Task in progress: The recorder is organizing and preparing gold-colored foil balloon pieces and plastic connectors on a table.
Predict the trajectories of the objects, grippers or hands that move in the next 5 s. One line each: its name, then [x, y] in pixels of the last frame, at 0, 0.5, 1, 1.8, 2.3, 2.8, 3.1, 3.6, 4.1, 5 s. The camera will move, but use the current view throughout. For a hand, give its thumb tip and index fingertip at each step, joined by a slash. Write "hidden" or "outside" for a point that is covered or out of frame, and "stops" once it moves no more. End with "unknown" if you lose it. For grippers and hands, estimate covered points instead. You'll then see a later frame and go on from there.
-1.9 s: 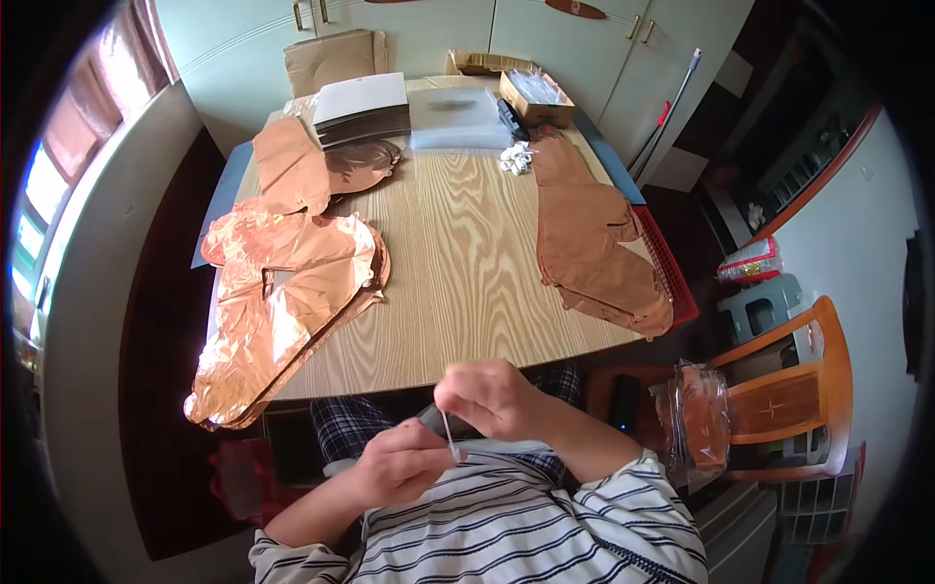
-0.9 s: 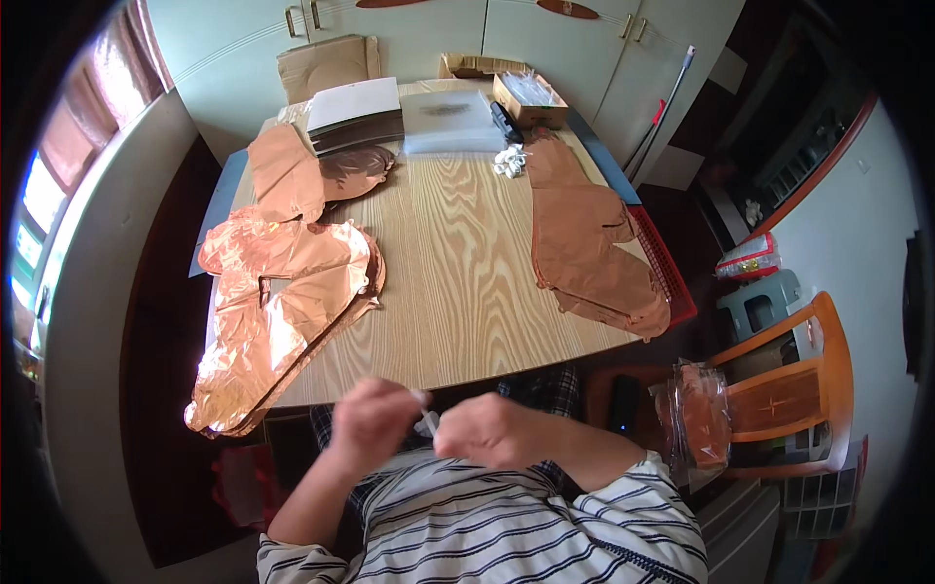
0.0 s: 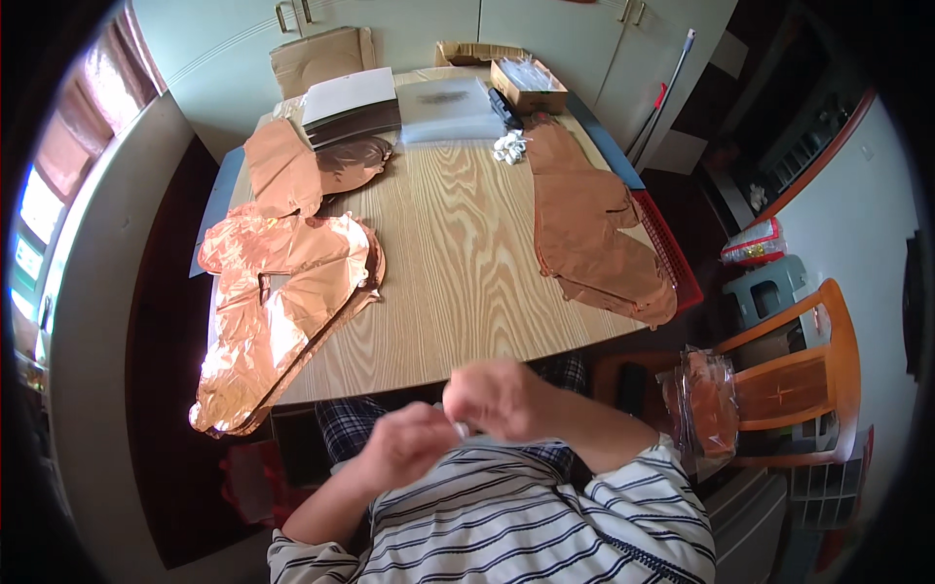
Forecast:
white ribbon: [460, 428] [428, 395] [432, 390] [439, 414] [455, 413] [447, 406] [439, 390] [471, 391] [459, 398] [473, 337]
left hand: [450, 437]/[463, 432] [424, 411]/[432, 402] [428, 403]/[438, 389] [435, 426]/[444, 419] [449, 426]/[454, 416] [442, 414]/[447, 408] [434, 400]/[449, 387] [465, 404]/[471, 390] [456, 401]/[457, 402] [464, 339]/[465, 357]
right hand: [447, 413]/[460, 415] [445, 427]/[458, 427] [443, 416]/[453, 413] [442, 400]/[448, 400] [450, 376]/[455, 374] [446, 391]/[450, 392] [456, 400]/[454, 403] [476, 407]/[502, 410] [477, 396]/[493, 394] [492, 364]/[483, 310]

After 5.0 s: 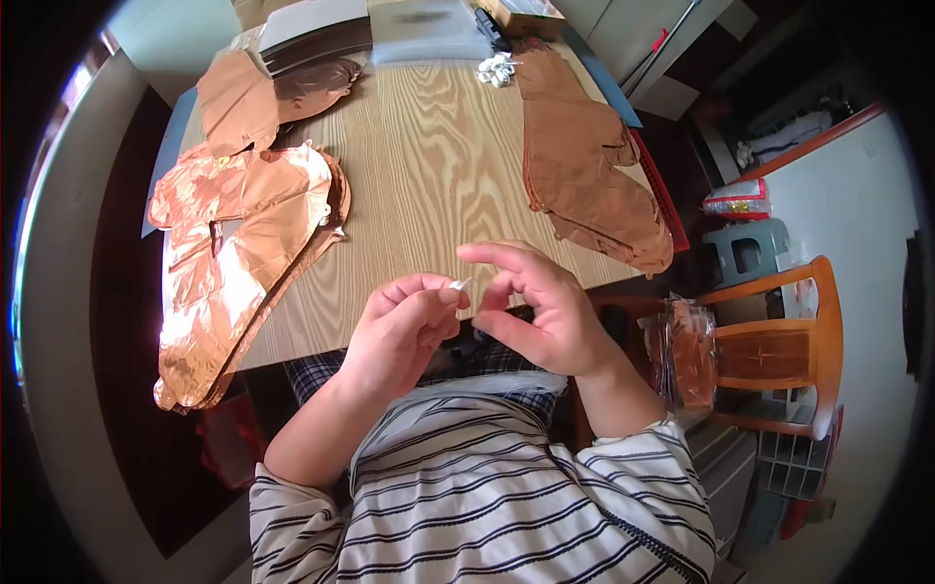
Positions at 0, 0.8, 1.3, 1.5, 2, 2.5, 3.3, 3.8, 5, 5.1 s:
white ribbon: [457, 286] [451, 304] [443, 304] [444, 306] [446, 310] [456, 333] [502, 140] [501, 86] hidden hidden
left hand: [446, 288]/[447, 311] [455, 313]/[461, 309] [434, 313]/[443, 310] [441, 315]/[454, 320] [444, 313]/[453, 317] [457, 334]/[459, 341] [411, 287]/[424, 283] [405, 320]/[414, 314] [381, 396]/[377, 386] [378, 395]/[375, 387]
right hand: [480, 318]/[470, 254] [462, 305]/[473, 301] [513, 284]/[508, 271] [468, 323]/[452, 315] [485, 307]/[473, 290] [471, 348]/[460, 327] [502, 140]/[507, 137] [504, 88]/[511, 86] [603, 226]/[602, 215] [720, 126]/[740, 88]

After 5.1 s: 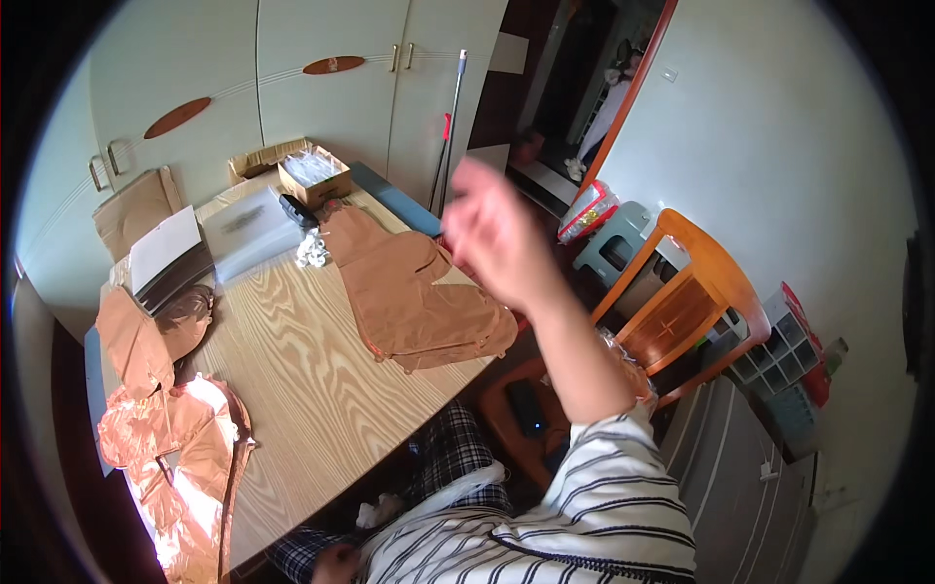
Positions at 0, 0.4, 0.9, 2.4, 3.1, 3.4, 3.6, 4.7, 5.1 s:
white ribbon: hidden hidden [364, 532] [346, 540] [355, 525] [342, 529] [331, 533] [368, 541] [300, 509]
left hand: [358, 554]/[352, 549] [362, 558]/[357, 556] [347, 541]/[350, 543] [354, 555]/[349, 550] [351, 540]/[350, 536] [341, 527]/[339, 524] [319, 535]/[316, 533] [371, 548]/[374, 544] [308, 519]/[301, 505]
right hand: [451, 226]/[458, 177] [378, 446]/[382, 441] [379, 518]/[381, 513] [350, 532]/[351, 530] [363, 518]/[367, 522] [336, 495]/[321, 514] [337, 522]/[342, 539] [330, 504]/[337, 499] [354, 545]/[358, 541]

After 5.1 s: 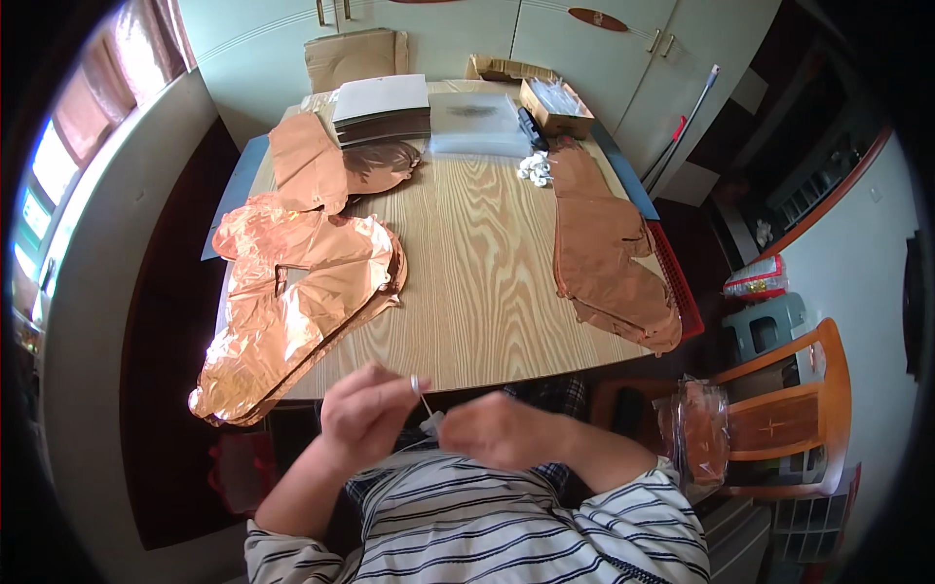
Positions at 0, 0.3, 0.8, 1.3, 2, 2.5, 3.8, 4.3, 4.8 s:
white ribbon: [416, 385] [415, 380] [428, 381] [461, 416] [439, 379] [429, 376] [461, 392] [431, 363] [435, 370]
left hand: [415, 399]/[424, 383] [412, 396]/[420, 377] [424, 401]/[432, 387] [448, 429]/[463, 419] [428, 392]/[442, 381] [426, 388]/[440, 376] [454, 405]/[470, 395] [434, 375]/[445, 370] [431, 375]/[445, 373]
right hand: [446, 446]/[451, 445] [453, 457]/[455, 453] [443, 410]/[453, 405] [459, 368]/[461, 374] [452, 422]/[458, 420] [454, 394]/[460, 394] [465, 368]/[470, 373] [443, 409]/[448, 407] [447, 411]/[448, 407]

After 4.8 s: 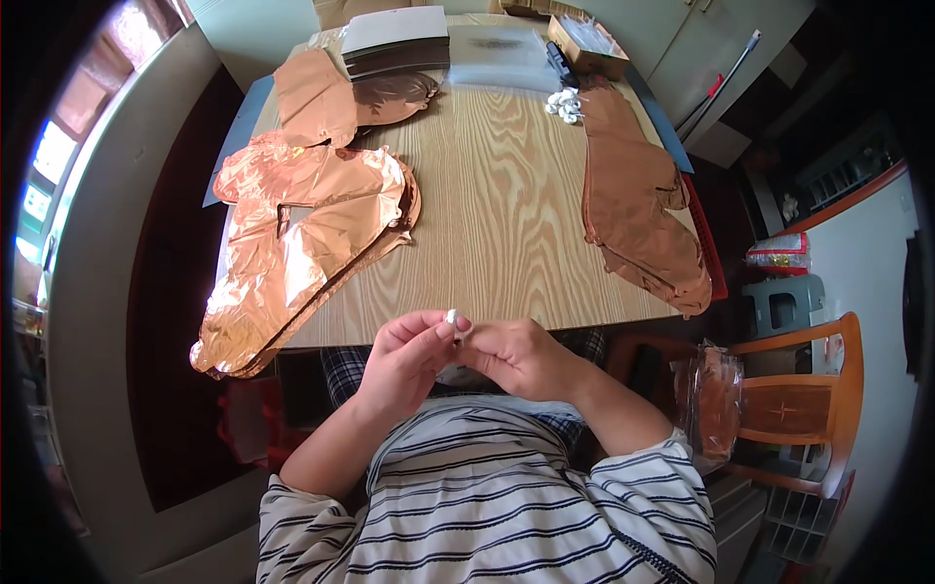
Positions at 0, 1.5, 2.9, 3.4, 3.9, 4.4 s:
white ribbon: [451, 317] [439, 315] [459, 340] [457, 338] [450, 336] [475, 362]
left hand: [447, 322]/[463, 320] [432, 322]/[452, 320] [449, 346]/[466, 352] [445, 343]/[461, 348] [442, 344]/[461, 343] [460, 363]/[477, 373]
right hand: [462, 363]/[464, 359] [450, 331]/[441, 316] [483, 341]/[478, 334] [488, 337]/[490, 320] [471, 348]/[453, 344] [491, 368]/[478, 349]

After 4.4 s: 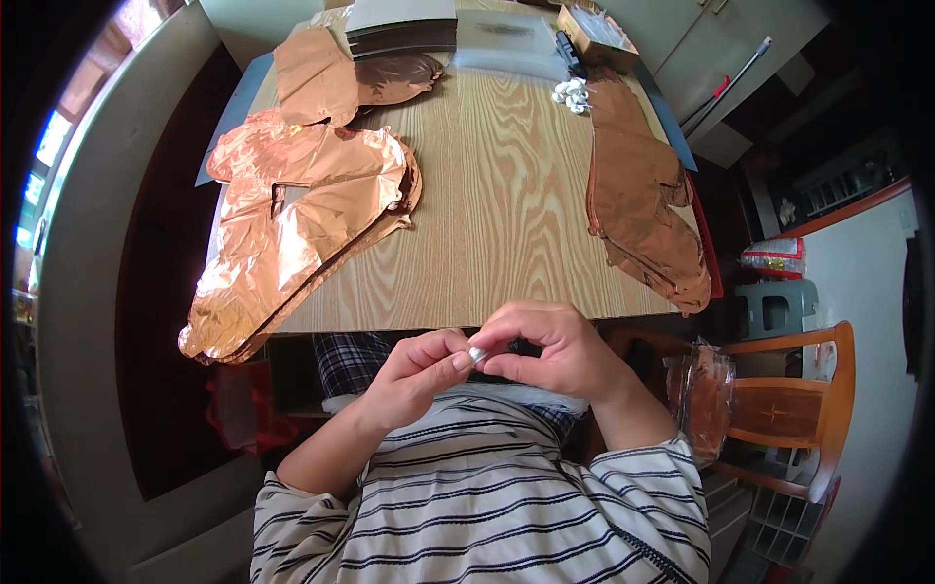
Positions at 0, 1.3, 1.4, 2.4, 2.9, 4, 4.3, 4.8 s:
left hand: [461, 354]/[478, 365] [425, 379]/[429, 373] [421, 380]/[425, 374] [421, 374]/[419, 372] [423, 383]/[423, 381] [430, 382]/[429, 379] [441, 370]/[438, 371] [452, 383]/[461, 372]
right hand: [493, 361]/[481, 340] [567, 105]/[567, 108] [564, 104]/[565, 107] [455, 385]/[458, 382] [456, 371]/[456, 371] [486, 364]/[487, 364] [483, 350]/[483, 350] [472, 355]/[435, 352]

